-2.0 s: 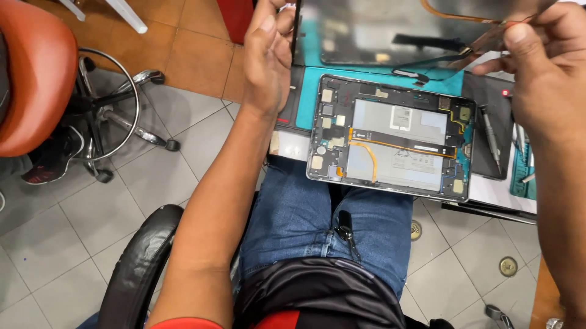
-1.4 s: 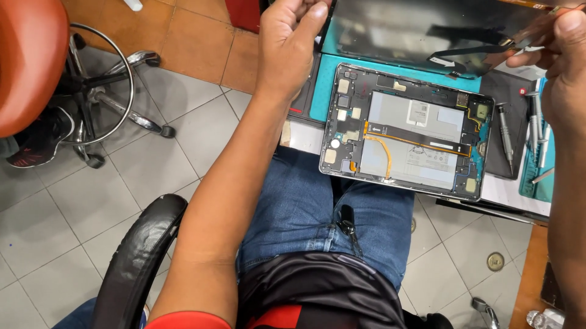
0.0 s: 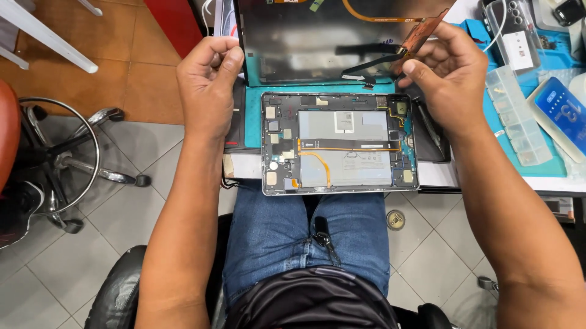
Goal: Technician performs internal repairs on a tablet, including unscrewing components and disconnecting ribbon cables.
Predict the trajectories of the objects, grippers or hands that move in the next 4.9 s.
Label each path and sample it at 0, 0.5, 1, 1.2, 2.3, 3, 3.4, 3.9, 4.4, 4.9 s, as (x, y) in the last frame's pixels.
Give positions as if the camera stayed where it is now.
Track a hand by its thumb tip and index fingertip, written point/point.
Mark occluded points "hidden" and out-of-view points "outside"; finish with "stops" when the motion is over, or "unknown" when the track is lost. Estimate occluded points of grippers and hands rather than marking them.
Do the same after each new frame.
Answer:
tablet display panel with ribbon cables: (337, 32) (337, 31) (345, 34) (351, 33) (355, 25) (341, 36) (340, 34) (345, 25) (348, 27) (354, 28)
left hand: (238, 50)/(243, 51) (240, 48)/(243, 47) (239, 50)/(242, 41) (227, 49)/(241, 41) (247, 57)/(246, 45) (250, 59)/(249, 46) stops
right hand: (404, 63)/(417, 28) (405, 57)/(411, 32) (408, 56)/(413, 36) (410, 56)/(414, 35) (419, 54)/(435, 40) (420, 52)/(432, 41) (421, 51)/(430, 41) (423, 52)/(433, 38) (430, 50)/(437, 24) (429, 51)/(435, 33)

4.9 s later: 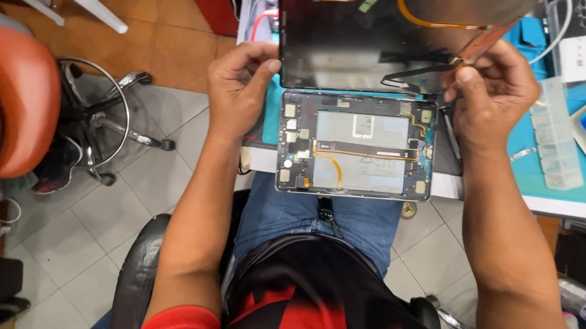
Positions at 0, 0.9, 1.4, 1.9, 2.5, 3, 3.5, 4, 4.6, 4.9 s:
tablet display panel with ribbon cables: (385, 37) (389, 44) (381, 50) (383, 43) (378, 43) (390, 40) (384, 41) (383, 41) (376, 40) (373, 39)
left hand: (276, 60)/(279, 52) (278, 74)/(277, 53) (277, 76)/(276, 68) (276, 68)/(277, 63) (274, 65)/(279, 65) (258, 77)/(257, 58) (269, 128)/(275, 126) (264, 127)/(275, 126) (290, 130)/(278, 115) (284, 127)/(281, 111)
right hand: (463, 66)/(475, 44) (461, 71)/(470, 49) (465, 73)/(476, 48) (468, 71)/(478, 52) (473, 76)/(480, 66) (466, 68)/(486, 52) (464, 67)/(486, 51) (464, 68)/(486, 52) (459, 65)/(477, 59) (458, 64)/(472, 56)

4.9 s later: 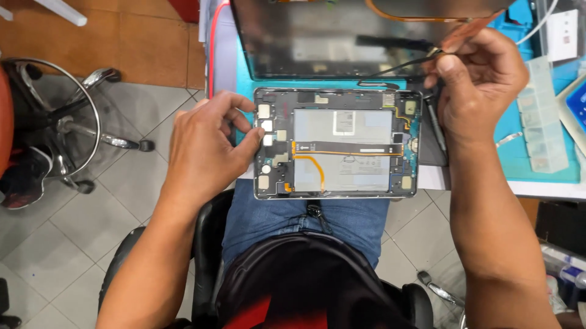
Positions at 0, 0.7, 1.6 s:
tablet display panel with ribbon cables: (350, 27) (354, 38) (327, 61)
left hand: (259, 132)/(254, 116) (268, 38)/(248, 21) (281, 59)/(259, 29)
right hand: (443, 53)/(457, 42) (453, 58)/(481, 37) (384, 101)/(397, 107)

